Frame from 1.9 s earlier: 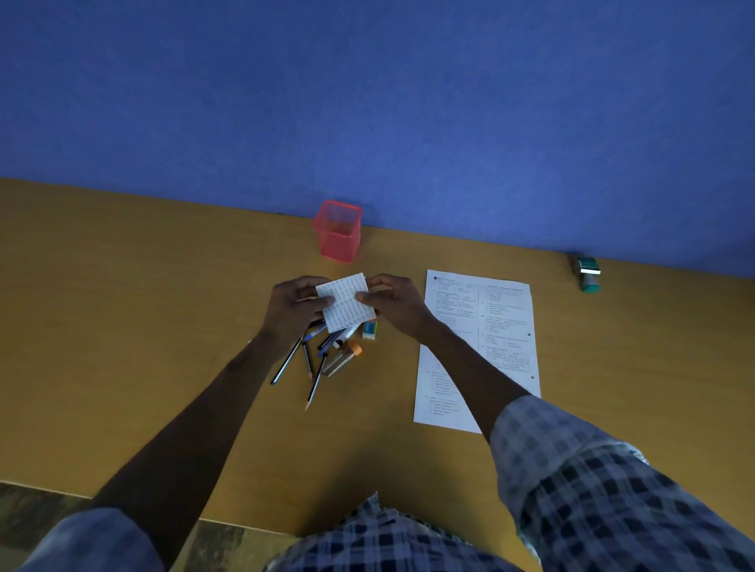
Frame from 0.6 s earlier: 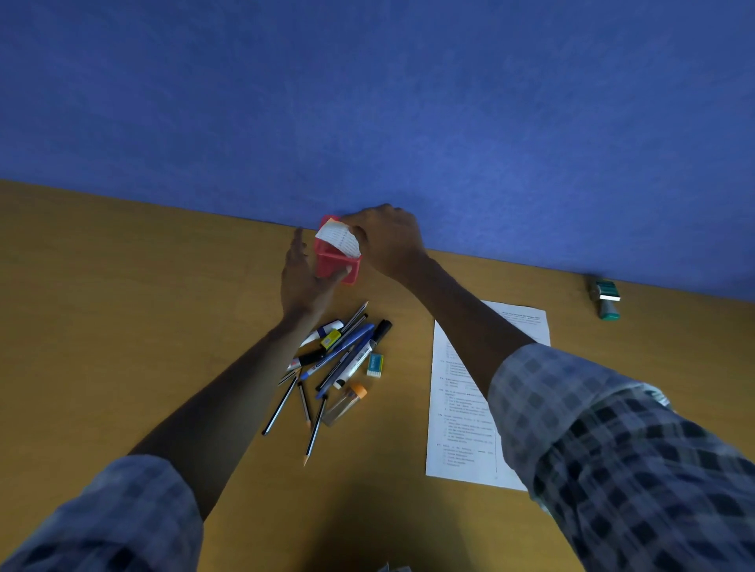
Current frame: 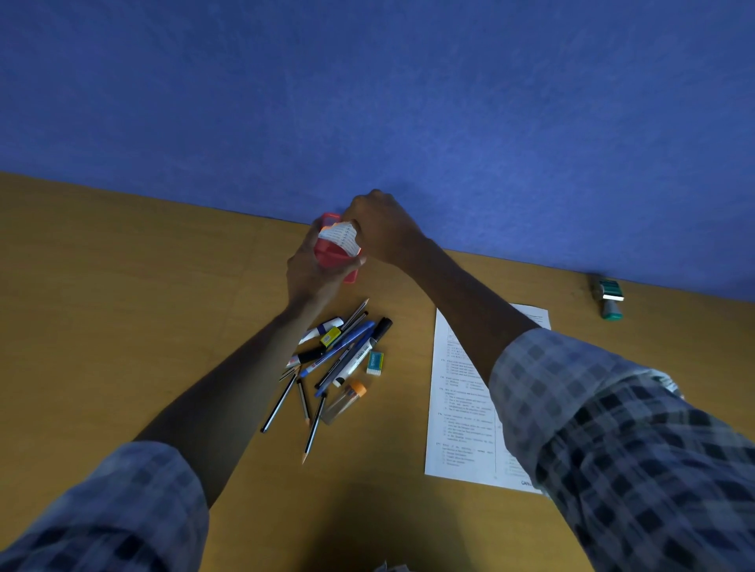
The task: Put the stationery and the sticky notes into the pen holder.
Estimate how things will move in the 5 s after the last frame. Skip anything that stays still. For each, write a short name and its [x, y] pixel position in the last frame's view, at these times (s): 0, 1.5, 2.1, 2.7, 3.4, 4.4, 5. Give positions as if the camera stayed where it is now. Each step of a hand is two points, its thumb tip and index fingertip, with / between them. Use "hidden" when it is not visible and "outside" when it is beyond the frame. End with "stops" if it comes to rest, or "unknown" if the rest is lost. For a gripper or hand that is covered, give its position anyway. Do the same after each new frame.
clear tube with orange cap: [344, 402] [344, 402] [344, 402] [344, 402] [353, 347] hidden [332, 251]
left hand: [365, 255]/[329, 217] [361, 259]/[325, 217] [358, 253]/[328, 222] [313, 315]/[291, 300] [301, 339]/[286, 321] [302, 338]/[288, 323] [311, 343]/[312, 333]
right hand: [356, 223]/[352, 220] [360, 237]/[350, 231] [350, 246]/[342, 219] [356, 368]/[350, 358] [356, 363]/[360, 349] [337, 251]/[343, 240] [374, 346]/[377, 336]

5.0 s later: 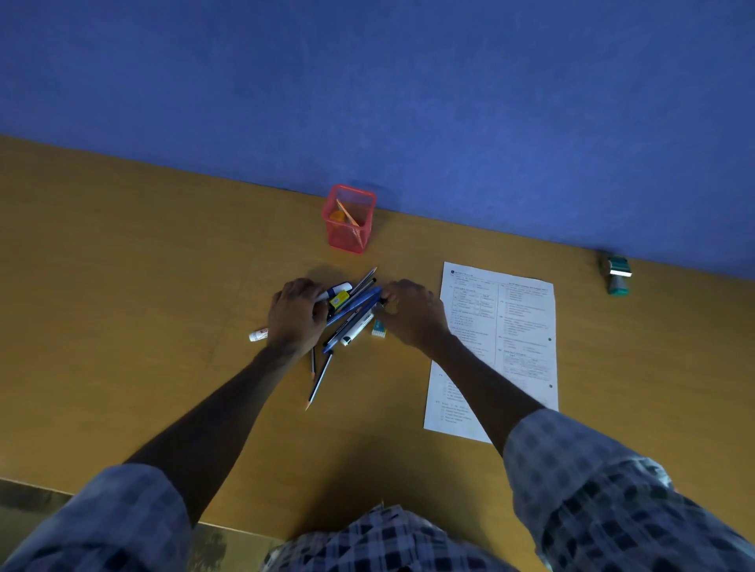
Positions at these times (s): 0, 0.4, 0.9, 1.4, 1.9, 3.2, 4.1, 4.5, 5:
blue and white eraser: [379, 329] [381, 325] [382, 292] [377, 209] [369, 199] hidden hidden hidden hidden
white marker with blue cap: [333, 292] [335, 292] [320, 239] [329, 174] [336, 183] [357, 222] stops
white marker with black cap: [360, 326] [360, 326] [360, 326] [360, 326] [360, 326] [372, 318] [402, 255] [400, 167] [373, 185]
black striped pencil: [360, 284] [360, 284] [360, 284] [360, 284] [360, 284] [368, 278] [367, 236] [332, 173] [333, 191]
left hand: [319, 304]/[320, 295] [322, 299]/[325, 289] [323, 253]/[320, 233] [332, 168]/[319, 133] [339, 185]/[334, 166] [365, 281]/[359, 284] [363, 241]/[369, 240] [328, 170]/[332, 164] [336, 190]/[337, 186]
right hand: [377, 307]/[381, 298] [373, 335]/[380, 313] [388, 288]/[383, 287] [381, 209]/[377, 208] [361, 195]/[371, 198] [389, 294]/[393, 292] [415, 228]/[418, 222] [414, 152]/[423, 142] [374, 172]/[379, 160]

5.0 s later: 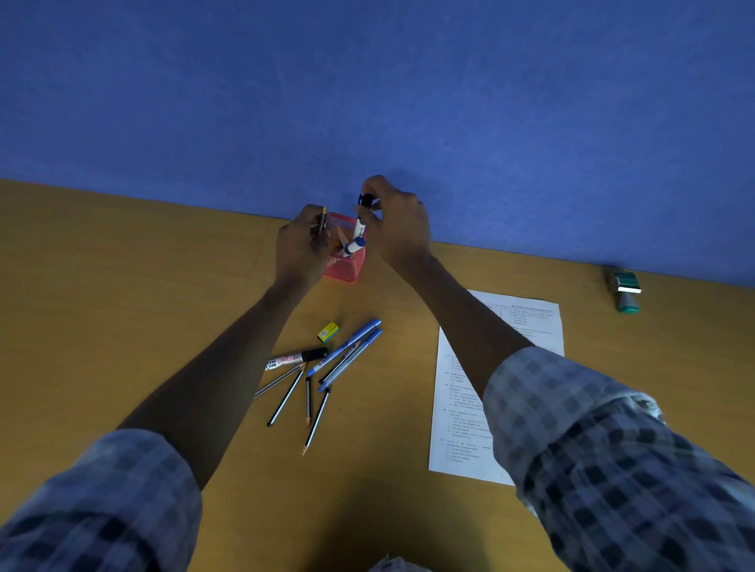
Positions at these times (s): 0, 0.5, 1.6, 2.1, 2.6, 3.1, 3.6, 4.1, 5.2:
black striped pencil: [322, 224] hidden [327, 242] [327, 242] [327, 242] [327, 242] hidden hidden hidden
yellow eraser: [328, 331] [328, 331] [328, 331] [329, 333] [321, 305] [312, 229] [322, 241] [331, 253] hidden
blue ballpoint pen: [344, 348] [344, 348] [344, 348] [347, 349] [351, 340] [373, 231] [337, 233] [321, 228] [321, 228]
blue ballpoint pen: [352, 360] [352, 360] [352, 360] [352, 360] [352, 360] [352, 360] [352, 360] [352, 360] [359, 291]
black-capped marker with red lettering: [293, 359] [293, 359] [293, 359] [293, 359] [293, 359] [293, 359] [293, 359] [293, 359] [289, 251]
left hand: [325, 223]/[327, 217] [325, 229]/[327, 222] [299, 269]/[302, 263] [333, 338]/[331, 323] [321, 309]/[320, 292] [315, 229]/[312, 217] [325, 227]/[322, 232] [301, 297]/[303, 291] [296, 220]/[297, 205]
right hand: [363, 203]/[368, 191] [364, 196]/[366, 194] [386, 244]/[393, 234] [369, 344]/[361, 327] [370, 339]/[362, 330] [385, 232]/[384, 223] [337, 210]/[347, 201] [364, 254]/[364, 254] [370, 291]/[366, 285]

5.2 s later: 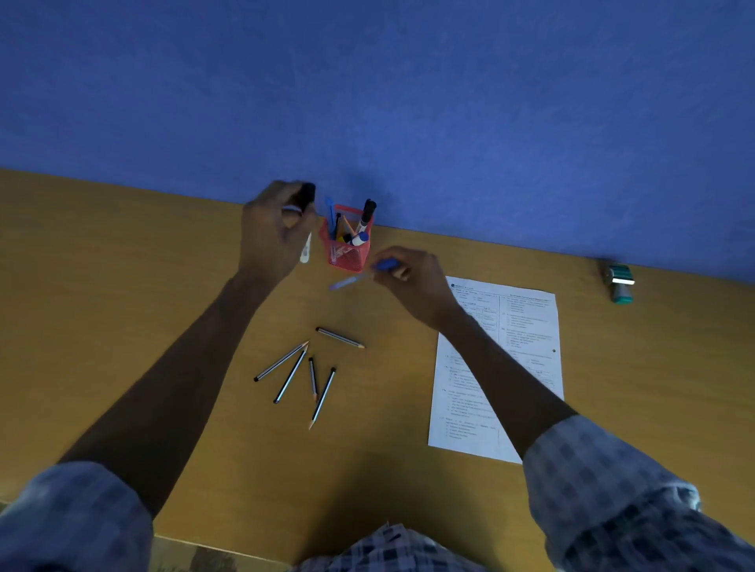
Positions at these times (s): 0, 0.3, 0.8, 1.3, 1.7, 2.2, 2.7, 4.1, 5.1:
blue ballpoint pen: [366, 274] [385, 202] [368, 209] [368, 211] [356, 230] stops
black-capped marker with red lettering: [307, 221] [324, 189] [340, 211] [332, 214] [326, 231] stops
pair of black striped pencils: [287, 368] [287, 368] [287, 368] [287, 368] [287, 368] [287, 368] [301, 358] [346, 193] hidden
black striped pencil: [340, 337] [340, 337] [340, 337] [340, 337] [340, 337] [340, 337] [344, 335] [369, 214] hidden
left hand: [310, 204]/[311, 191] [315, 162]/[313, 140] [345, 212]/[343, 206] [337, 207]/[329, 200] [330, 221]/[309, 199] [317, 321]/[307, 323] [300, 360]/[290, 358] [341, 186]/[342, 185] [329, 206]/[324, 209]
right hand: [376, 272]/[372, 267] [397, 196]/[392, 195] [364, 212]/[371, 223] [353, 217]/[368, 227] [378, 229]/[387, 228] [354, 336]/[357, 325] [363, 336]/[363, 335] [378, 205]/[374, 210] [377, 225]/[379, 228]

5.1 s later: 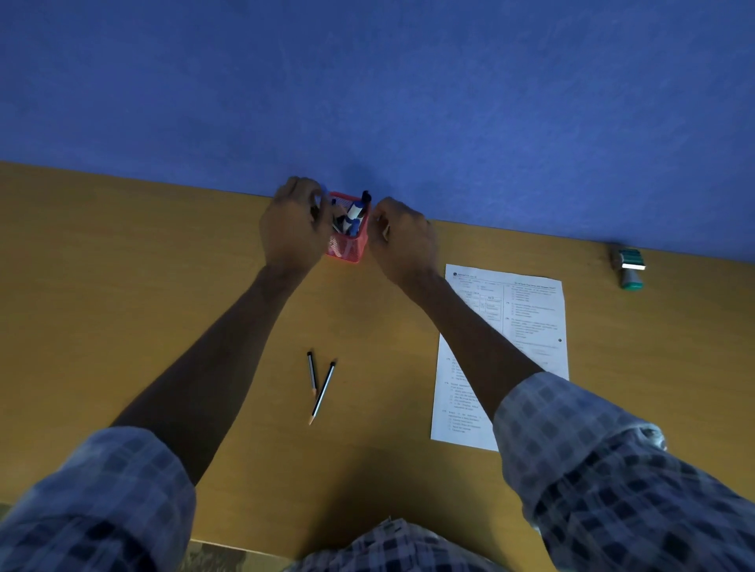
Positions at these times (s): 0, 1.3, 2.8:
short black striped pencil: [313, 373] [306, 371] [344, 208]
black striped pencil: [322, 393] [316, 396] [350, 219]
left hand: [322, 195]/[318, 198] [301, 368]/[307, 365] [344, 188]/[343, 190]
right hand: [375, 215]/[376, 217] [324, 389]/[315, 375] [355, 205]/[357, 205]

